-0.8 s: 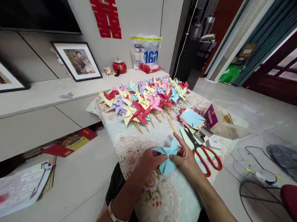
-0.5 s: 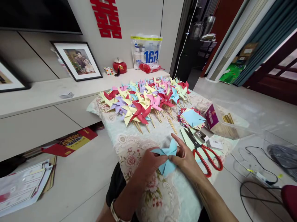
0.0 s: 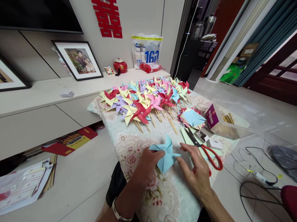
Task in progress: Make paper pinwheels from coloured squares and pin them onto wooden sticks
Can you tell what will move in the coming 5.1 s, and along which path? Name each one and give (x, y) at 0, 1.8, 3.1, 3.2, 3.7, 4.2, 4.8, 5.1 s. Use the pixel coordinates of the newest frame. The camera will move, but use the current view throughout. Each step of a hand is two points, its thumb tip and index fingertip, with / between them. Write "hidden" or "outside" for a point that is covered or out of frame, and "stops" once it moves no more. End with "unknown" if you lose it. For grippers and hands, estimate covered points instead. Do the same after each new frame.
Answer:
right hand: (179, 157)/(179, 145) (172, 157)/(173, 164) (173, 159)/(173, 164) (172, 159)/(172, 164) (203, 148)/(200, 148) (205, 134)/(201, 137) (201, 134)/(198, 136) (202, 133)/(200, 136)

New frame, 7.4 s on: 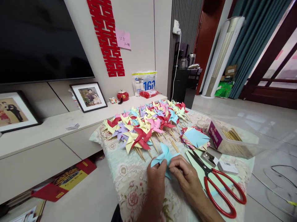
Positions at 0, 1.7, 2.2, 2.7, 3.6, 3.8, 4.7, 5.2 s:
light blue paper pinwheel: (165, 158) (168, 160) (168, 159) (168, 159) (167, 161) stops
left hand: (167, 159)/(166, 162) (172, 161)/(170, 159) (171, 162)/(170, 161) (171, 162)/(170, 162) (172, 162)/(171, 164) (173, 162)/(171, 164) stops
right hand: (172, 166)/(171, 172) (173, 162)/(173, 166) (172, 162)/(173, 166) (172, 162)/(173, 165) (172, 162)/(172, 167) (172, 162)/(173, 166) (171, 162)/(171, 159) (171, 162)/(175, 147)

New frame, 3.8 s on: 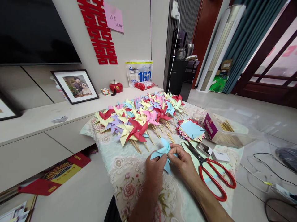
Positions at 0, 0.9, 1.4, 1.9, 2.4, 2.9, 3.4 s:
right hand: (169, 153)/(169, 158) (168, 154)/(168, 151) (168, 154)/(171, 139) (167, 155)/(170, 141) (167, 156)/(169, 143) (168, 157)/(169, 144) (167, 153)/(168, 145)

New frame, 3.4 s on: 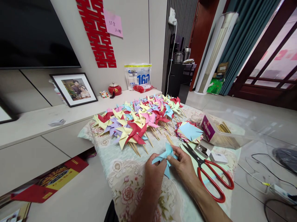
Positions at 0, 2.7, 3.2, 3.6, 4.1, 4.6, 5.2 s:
light blue paper pinwheel: (166, 157) (170, 160) (169, 160) (169, 160) (163, 179) (173, 195) (175, 202)
wooden stick: hidden hidden hidden hidden (170, 166) (158, 176) (159, 184)
left hand: (167, 159)/(164, 161) (166, 161)/(165, 160) (167, 161)/(165, 161) (168, 161)/(165, 161) (162, 178)/(159, 179) (171, 196)/(167, 198) (170, 208)/(174, 207)
right hand: (166, 155)/(167, 147) (207, 129)/(210, 131) (208, 115)/(209, 115) unknown

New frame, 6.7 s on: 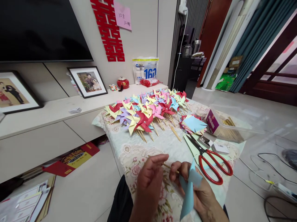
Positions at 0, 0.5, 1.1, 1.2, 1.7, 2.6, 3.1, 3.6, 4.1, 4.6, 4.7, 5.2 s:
light blue paper pinwheel: (190, 186) (193, 185) (186, 185) (186, 184) (180, 184) (183, 190) (181, 189) (181, 188) (183, 189) (184, 190) (185, 190) (191, 195)
wooden stick: (166, 165) (168, 164) (168, 162) (169, 162) (172, 168) (178, 175) (178, 174) (177, 173) (177, 175) (179, 176) (179, 178) (181, 181)
left hand: (163, 165)/(167, 159) (163, 164)/(168, 166) (169, 164)/(170, 165) (170, 164)/(170, 165) (172, 168)/(174, 171) (179, 175)/(177, 179) (177, 176)/(176, 179) (177, 175)/(175, 178) (176, 176)/(176, 181) (177, 180)/(178, 185) (179, 182)/(178, 187) (173, 182)/(181, 185)
right hand: (192, 184)/(186, 177) (190, 183)/(189, 179) (187, 185)/(187, 183) (186, 184)/(184, 183) (180, 176)/(179, 179) (183, 180)/(181, 181) (182, 180)/(180, 181) (182, 180)/(179, 181) (181, 180)/(179, 181) (184, 183)/(181, 184) (184, 183)/(181, 184) (187, 185)/(183, 179)

